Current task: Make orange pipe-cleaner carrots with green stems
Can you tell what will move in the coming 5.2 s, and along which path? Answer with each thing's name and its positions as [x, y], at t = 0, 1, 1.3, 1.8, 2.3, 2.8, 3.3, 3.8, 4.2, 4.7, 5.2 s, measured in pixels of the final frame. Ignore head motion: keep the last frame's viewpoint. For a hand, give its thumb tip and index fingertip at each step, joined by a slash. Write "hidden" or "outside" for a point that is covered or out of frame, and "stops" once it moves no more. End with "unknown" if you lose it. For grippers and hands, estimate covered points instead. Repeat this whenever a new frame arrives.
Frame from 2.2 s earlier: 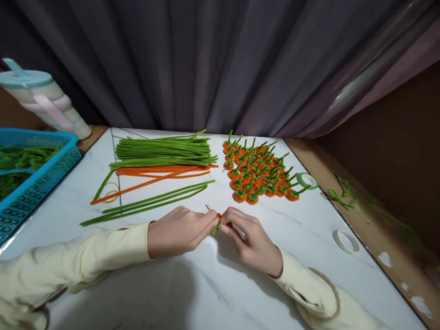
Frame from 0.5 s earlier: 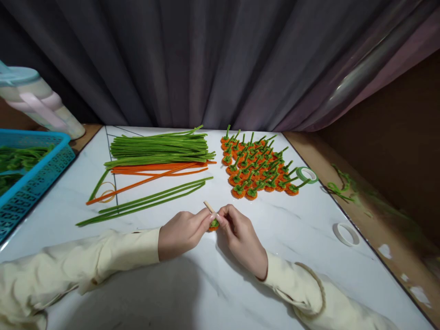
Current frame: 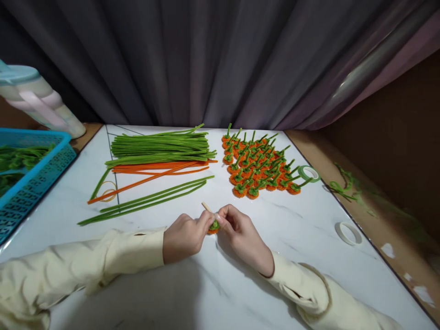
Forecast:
orange pipe-cleaner carrot with green stem: [214, 226] [216, 217] [216, 219] [216, 220] [214, 213] [215, 209] [215, 217] [208, 238] [207, 235] [205, 232] [204, 238]
left hand: [207, 226]/[208, 224] [214, 216]/[211, 220] [212, 219]/[211, 222] [214, 216]/[212, 224] [220, 212]/[223, 209] [210, 211]/[223, 205] [210, 222]/[223, 213] [204, 243]/[216, 236] [204, 245]/[213, 233] [207, 231]/[210, 226] [210, 238]/[211, 232]
right hand: [216, 214]/[220, 223] [222, 219]/[217, 223] [220, 218]/[220, 225] [221, 219]/[222, 222] [223, 211]/[224, 213] [218, 214]/[217, 228] [214, 227]/[216, 233] [221, 243]/[222, 243] [219, 243]/[217, 242] [215, 242]/[212, 238] [221, 244]/[213, 248]

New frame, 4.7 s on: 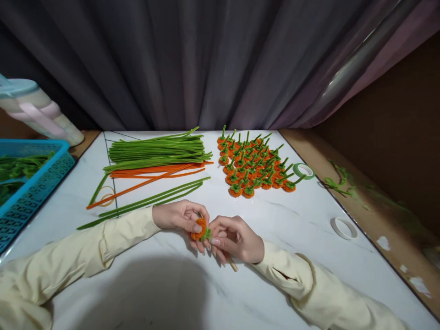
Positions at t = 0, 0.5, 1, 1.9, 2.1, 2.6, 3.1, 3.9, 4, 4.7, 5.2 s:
orange pipe-cleaner carrot with green stem: [201, 231] [200, 237] [203, 231] [205, 258] [206, 247] [208, 226] [206, 225] [191, 249] [190, 254] [189, 264] [187, 249]
thin wooden stick: [218, 241] [216, 230] [223, 227] [223, 218] stops
left hand: [202, 230]/[206, 226] [205, 237]/[206, 232] [209, 227]/[209, 227] [207, 265]/[211, 255] [211, 253]/[212, 244] [215, 225]/[210, 222] [212, 227]/[210, 219] [190, 270]/[195, 238] [189, 268]/[194, 237] [186, 275]/[187, 250] [184, 254]/[184, 238]
right hand: [210, 240]/[208, 237] [216, 243]/[209, 247] [218, 250]/[205, 241] [214, 279]/[205, 271] [211, 264]/[212, 258] [217, 235]/[221, 247] [214, 230]/[216, 233] [205, 241]/[198, 233] [207, 243]/[195, 231] [198, 265]/[192, 260] [189, 262]/[193, 243]

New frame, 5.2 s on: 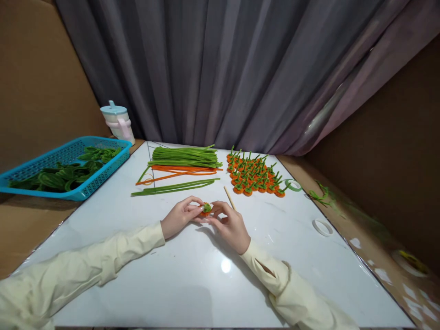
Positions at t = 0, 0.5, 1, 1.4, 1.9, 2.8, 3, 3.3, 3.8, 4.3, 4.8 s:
orange pipe-cleaner carrot with green stem: [206, 210] [206, 192] [205, 197] [202, 200] [201, 201] [201, 198] [201, 198] [201, 198] [201, 194] [203, 195] [211, 197]
left hand: [206, 207]/[204, 206] [205, 191]/[201, 191] [201, 201]/[206, 193] [199, 201]/[203, 199] [199, 201]/[203, 203] [201, 203]/[202, 199] [202, 203]/[203, 199] [201, 201]/[207, 195] [202, 194]/[205, 189] [202, 200]/[205, 188] [203, 202]/[208, 184]
right hand: [207, 218]/[210, 207] [207, 194]/[205, 192] [208, 198]/[203, 197] [204, 200]/[203, 199] [204, 201]/[205, 203] [206, 205]/[205, 205] [206, 205]/[205, 205] [206, 204]/[205, 204] [208, 197]/[208, 194] [207, 189]/[206, 202] [212, 191]/[211, 197]

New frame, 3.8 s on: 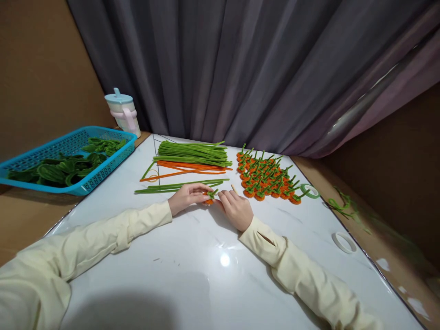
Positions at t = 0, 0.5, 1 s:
orange pipe-cleaner carrot with green stem: [209, 197] [211, 199] [220, 201]
right hand: [216, 201]/[216, 196] [216, 193]/[214, 206] [222, 195]/[220, 201]

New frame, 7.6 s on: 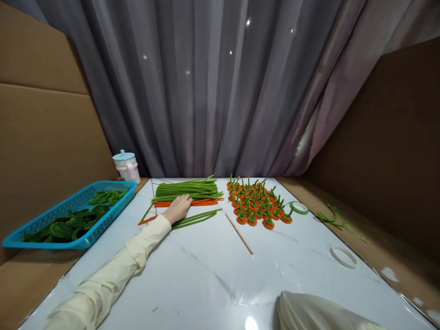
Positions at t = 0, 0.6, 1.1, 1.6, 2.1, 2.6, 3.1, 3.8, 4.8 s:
bunch of orange pipe cleaners: [187, 203] [191, 182] [193, 201] [198, 224] [179, 219] [175, 216] stops
single orange pipe cleaner: hidden hidden hidden hidden [212, 270] [189, 275] [169, 237] [157, 261] [157, 261]
single orange pipe cleaner: hidden hidden hidden hidden [213, 275] [197, 279] [257, 233] [246, 256] [246, 267]
left hand: [188, 204]/[192, 205] [182, 188]/[188, 186] [192, 205]/[195, 207] [197, 227]/[196, 232] [182, 221]/[186, 222] [209, 231]/[211, 234] [199, 230]/[205, 234] [204, 240]/[205, 245] [203, 246]/[203, 257]

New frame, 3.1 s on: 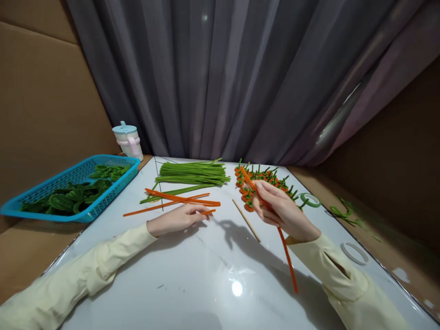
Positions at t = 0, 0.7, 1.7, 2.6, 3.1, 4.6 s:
single orange pipe cleaner: [175, 220] [162, 243] [163, 243] [163, 242] stops
single orange pipe cleaner: [278, 227] [262, 249] [259, 259] [269, 262] [262, 260] [260, 260]
left hand: [208, 216]/[213, 219] [212, 226]/[213, 231] [211, 232]/[211, 242] [211, 232]/[207, 243] [212, 232]/[209, 242] [208, 233]/[217, 227]
right hand: [253, 188]/[246, 192] [224, 233]/[220, 234] [215, 229]/[217, 238] [222, 241]/[213, 237] [224, 239]/[213, 231] [221, 234]/[216, 234]

